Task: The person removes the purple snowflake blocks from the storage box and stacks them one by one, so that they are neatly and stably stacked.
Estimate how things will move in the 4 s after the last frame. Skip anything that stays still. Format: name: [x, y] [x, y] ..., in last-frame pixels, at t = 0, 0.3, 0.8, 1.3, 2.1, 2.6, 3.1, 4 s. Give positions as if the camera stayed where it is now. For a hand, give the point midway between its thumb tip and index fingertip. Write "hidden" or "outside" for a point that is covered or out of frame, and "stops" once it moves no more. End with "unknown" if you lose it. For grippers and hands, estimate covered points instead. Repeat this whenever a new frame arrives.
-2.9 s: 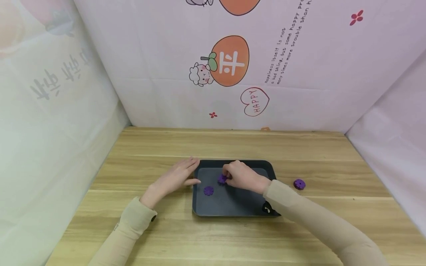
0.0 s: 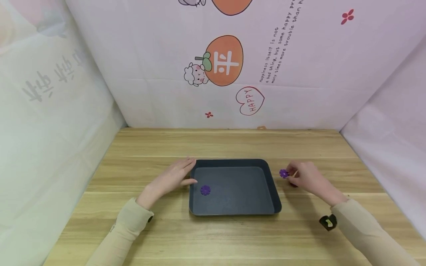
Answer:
purple snowflake block: [284, 174] [290, 176] [295, 178] [294, 180] [295, 181] [294, 181] hidden hidden
right hand: [291, 176] [298, 178] [302, 181] [303, 183] [304, 183] [303, 182] [292, 176] [269, 175]

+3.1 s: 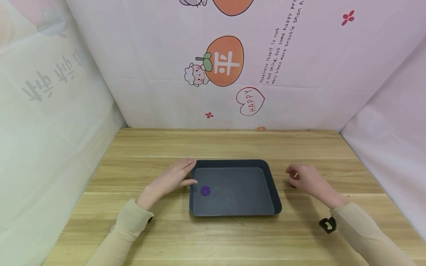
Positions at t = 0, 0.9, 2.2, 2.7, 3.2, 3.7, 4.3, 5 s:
right hand: [292, 177] [269, 175] [237, 177] [226, 181] [217, 185] [213, 187] [210, 189] [210, 189]

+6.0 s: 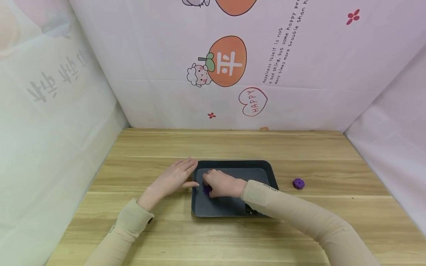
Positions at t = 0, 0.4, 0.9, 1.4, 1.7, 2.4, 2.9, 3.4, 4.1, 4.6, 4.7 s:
purple snowflake block: [208, 190] [208, 189] [213, 188] [225, 186] [234, 184] [250, 179] [265, 173] [281, 173] [296, 178] [299, 181] [299, 181]
right hand: [212, 190] [213, 190] [218, 188] [230, 186] [239, 184] [256, 180] [272, 175] [286, 175] [301, 180] [305, 183] [306, 183]

